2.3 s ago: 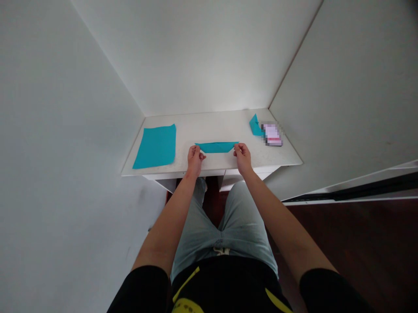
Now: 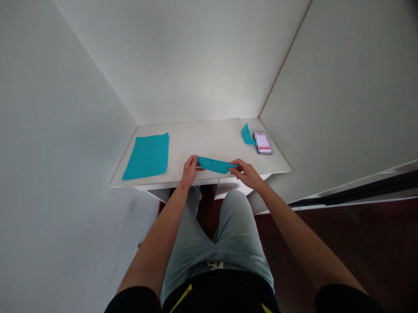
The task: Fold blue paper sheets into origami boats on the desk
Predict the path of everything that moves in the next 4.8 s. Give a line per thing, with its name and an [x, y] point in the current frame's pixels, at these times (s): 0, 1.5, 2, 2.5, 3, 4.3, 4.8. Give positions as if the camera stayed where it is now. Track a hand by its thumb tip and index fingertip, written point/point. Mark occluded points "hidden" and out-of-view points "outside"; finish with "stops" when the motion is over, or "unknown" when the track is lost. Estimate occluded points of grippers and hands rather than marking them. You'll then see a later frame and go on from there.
blue origami paper boat: [216, 165] [233, 137] stops
blue paper sheet: [148, 156] [160, 163] [203, 169] [214, 146] [206, 160] [209, 165] [209, 154]
left hand: [198, 155]/[198, 161] [173, 186]/[173, 178] [213, 162]/[213, 162] [194, 145]/[194, 147] [194, 162]/[192, 163] [192, 160]/[190, 154] [184, 139]/[182, 141]
right hand: [229, 170]/[228, 166] [226, 157]/[227, 159] [220, 177]/[219, 162] [226, 152]/[223, 149] [222, 158]/[223, 159] [224, 159]/[224, 153] [226, 139]/[228, 140]

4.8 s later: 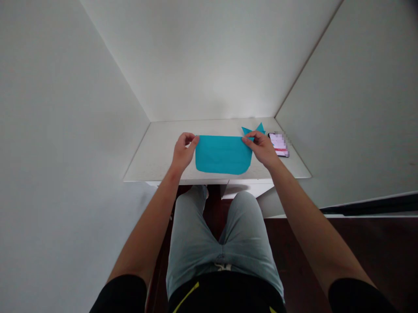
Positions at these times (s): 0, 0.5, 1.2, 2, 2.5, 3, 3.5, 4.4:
blue paper sheet: [223, 154] [224, 167] [223, 163] [226, 166] [227, 167] [227, 167] [224, 168] [222, 165]
left hand: [198, 138]/[195, 139] [218, 169]/[219, 159] [216, 165]/[212, 153] [219, 171]/[220, 160] [222, 169]/[220, 160] [226, 171]/[224, 159] [229, 175]/[224, 156] [221, 167]/[222, 156]
right hand: [242, 139]/[242, 140] [228, 153]/[226, 147] [229, 161]/[232, 150] [232, 161]/[237, 152] [232, 162]/[238, 155] [231, 162]/[237, 156] [230, 172]/[226, 167] [218, 165]/[219, 156]

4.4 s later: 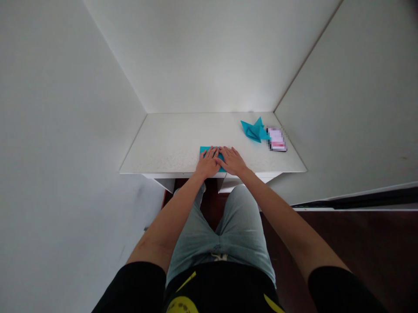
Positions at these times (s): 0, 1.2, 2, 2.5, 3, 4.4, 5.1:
left hand: [218, 160]/[220, 150] [220, 160]/[219, 150] [207, 154]/[200, 145] [210, 154]/[204, 146] [223, 167]/[221, 155] [215, 170]/[209, 158] [214, 171]/[209, 163]
right hand: [215, 158]/[216, 150] [225, 161]/[220, 155] [223, 162]/[219, 153] [223, 162]/[219, 153] [223, 162]/[219, 153] [212, 161]/[214, 149] [225, 173]/[221, 164]

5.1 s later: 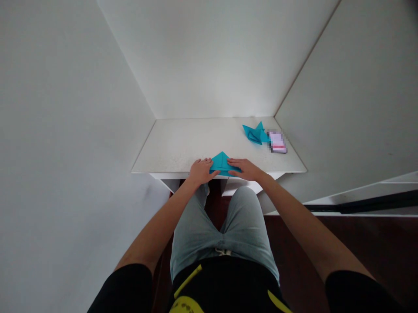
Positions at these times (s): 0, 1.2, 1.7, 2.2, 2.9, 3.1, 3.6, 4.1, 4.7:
left hand: [218, 171]/[214, 164] [216, 176]/[217, 162] [207, 173]/[211, 169] [208, 160]/[204, 163] [209, 170]/[206, 163] [208, 170]/[206, 162] [211, 170]/[212, 164] [211, 167]/[211, 158] [212, 168]/[209, 157]
right hand: [229, 172]/[225, 165] [227, 180]/[231, 161] [238, 174]/[234, 168] [238, 157]/[240, 151] [214, 172]/[212, 162] [213, 174]/[212, 162] [211, 181]/[212, 163] [235, 175]/[230, 171] [234, 160]/[236, 159]

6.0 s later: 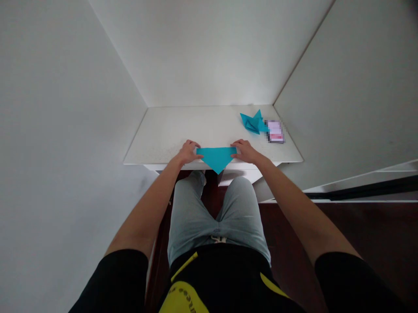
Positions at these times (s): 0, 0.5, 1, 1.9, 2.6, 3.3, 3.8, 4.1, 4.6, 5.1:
left hand: [201, 157]/[199, 148] [202, 158]/[202, 150] [204, 160]/[209, 158] [204, 165]/[206, 158] [202, 154]/[200, 153] [202, 157]/[202, 158] [209, 161]/[211, 149] stops
right hand: [232, 155]/[230, 146] [233, 156]/[231, 153] [221, 165]/[214, 160] [228, 172]/[231, 153] [232, 153]/[235, 151] [209, 160]/[206, 160] [213, 155]/[218, 143] [225, 147]/[231, 142] [225, 150]/[222, 148] [227, 152]/[226, 146]

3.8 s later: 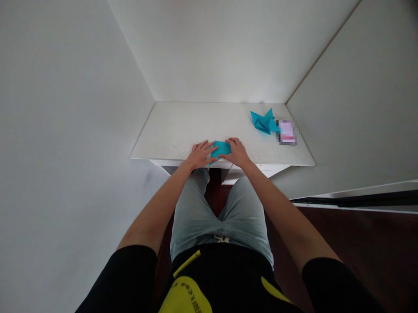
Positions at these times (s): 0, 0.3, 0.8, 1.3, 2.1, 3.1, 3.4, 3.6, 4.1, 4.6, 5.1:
blue paper sheet: [221, 149] [223, 149] [222, 150] [224, 149] [224, 149] [233, 146] [229, 150] [228, 151] [229, 156] [227, 154] [224, 153]
left hand: [216, 159]/[218, 147] [216, 159]/[219, 148] [216, 159]/[219, 148] [216, 158]/[219, 149] [216, 158]/[213, 158] [223, 152]/[222, 144] [219, 155]/[219, 138] [219, 159]/[224, 151] [228, 156]/[229, 145] [229, 156]/[229, 142] [217, 162]/[220, 146]
right hand: [220, 153]/[225, 141] [232, 145]/[239, 141] [233, 148]/[230, 147] [234, 151]/[233, 145] [231, 155]/[236, 147] [239, 148]/[239, 141] [240, 151]/[234, 146] [239, 155]/[233, 153] [233, 156]/[233, 154] [231, 154]/[228, 147] [226, 165]/[227, 147]

